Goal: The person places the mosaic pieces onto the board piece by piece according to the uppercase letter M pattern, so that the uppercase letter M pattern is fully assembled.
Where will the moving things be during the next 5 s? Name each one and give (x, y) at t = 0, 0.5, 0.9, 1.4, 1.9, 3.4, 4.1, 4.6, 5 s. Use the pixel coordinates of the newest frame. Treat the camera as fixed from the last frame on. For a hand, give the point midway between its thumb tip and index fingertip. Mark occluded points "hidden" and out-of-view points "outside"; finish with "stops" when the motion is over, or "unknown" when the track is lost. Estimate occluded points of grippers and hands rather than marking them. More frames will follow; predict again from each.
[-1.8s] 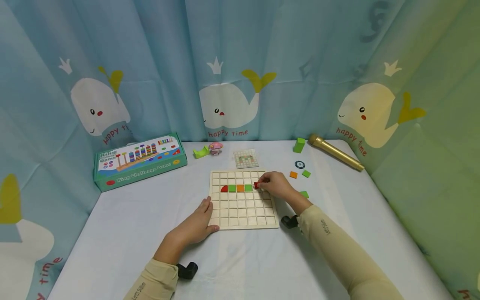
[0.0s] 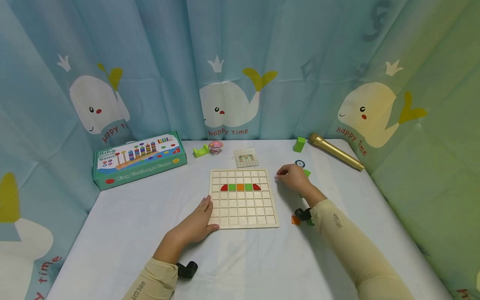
green square mosaic piece: (307, 172) (307, 173) (306, 173) (306, 173) (305, 174) (248, 185) (231, 190) (225, 194) (224, 195)
right hand: (286, 177) (307, 173) (316, 173) (317, 174) (317, 173) (259, 183) (242, 188) (235, 191) (233, 193)

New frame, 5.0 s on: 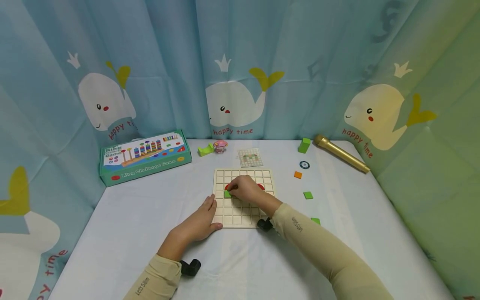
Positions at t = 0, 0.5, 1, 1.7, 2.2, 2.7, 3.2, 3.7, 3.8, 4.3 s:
orange square mosaic piece: (298, 175) (298, 175) (298, 175) hidden hidden (296, 174) (295, 175) (285, 174) (283, 174) (267, 177)
right hand: (237, 193) (239, 192) (263, 180) (295, 172) (305, 173) (305, 174) (304, 174) (293, 173) (290, 173) (274, 175)

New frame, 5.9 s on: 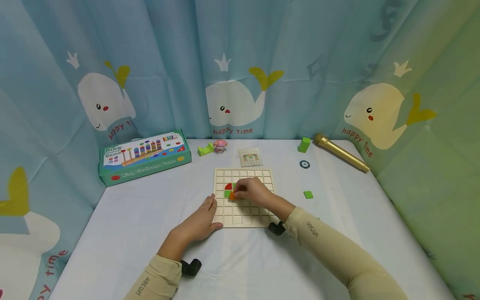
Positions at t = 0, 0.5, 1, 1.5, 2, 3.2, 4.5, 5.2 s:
right hand: (243, 195) (238, 199) (237, 201) (240, 199) (258, 194) (308, 191) (318, 195) (315, 194)

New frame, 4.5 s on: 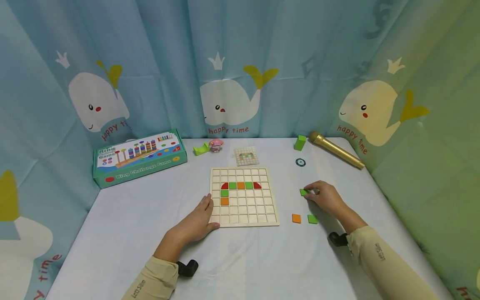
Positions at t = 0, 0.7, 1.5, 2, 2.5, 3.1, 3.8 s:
green square mosaic piece: (304, 193) (302, 192) (288, 191) (276, 191) (263, 190) (248, 191) (241, 193)
right hand: (314, 193) (311, 192) (299, 189) (287, 189) (273, 188) (258, 188) (250, 192)

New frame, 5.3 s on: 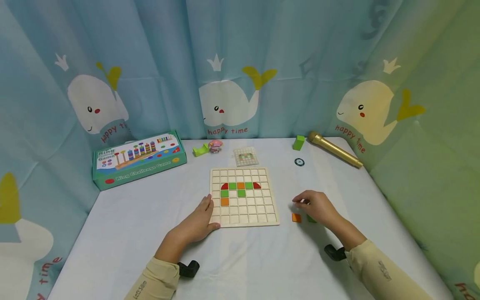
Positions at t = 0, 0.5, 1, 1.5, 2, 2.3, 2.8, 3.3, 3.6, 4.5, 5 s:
green square mosaic piece: (311, 219) (311, 219) (311, 218) (306, 214) (289, 203) (279, 199) (265, 194) (257, 191) stops
right hand: (305, 204) (317, 213) (319, 219) (317, 213) (300, 201) (290, 197) (275, 191) (267, 189) (266, 190) (283, 197) (299, 209)

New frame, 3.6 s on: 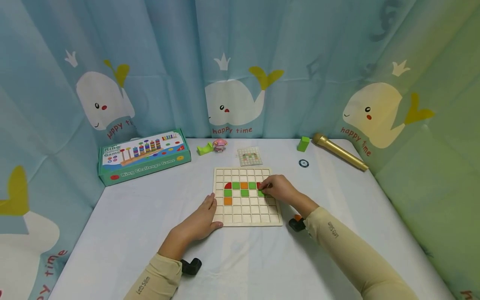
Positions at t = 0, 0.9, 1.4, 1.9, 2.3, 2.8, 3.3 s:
orange square mosaic piece: (299, 217) (299, 217) (299, 217) (299, 219) (299, 217) (289, 212) (274, 201)
right hand: (270, 191) (287, 198) (303, 210) (309, 220) (309, 218) (300, 211) (286, 200)

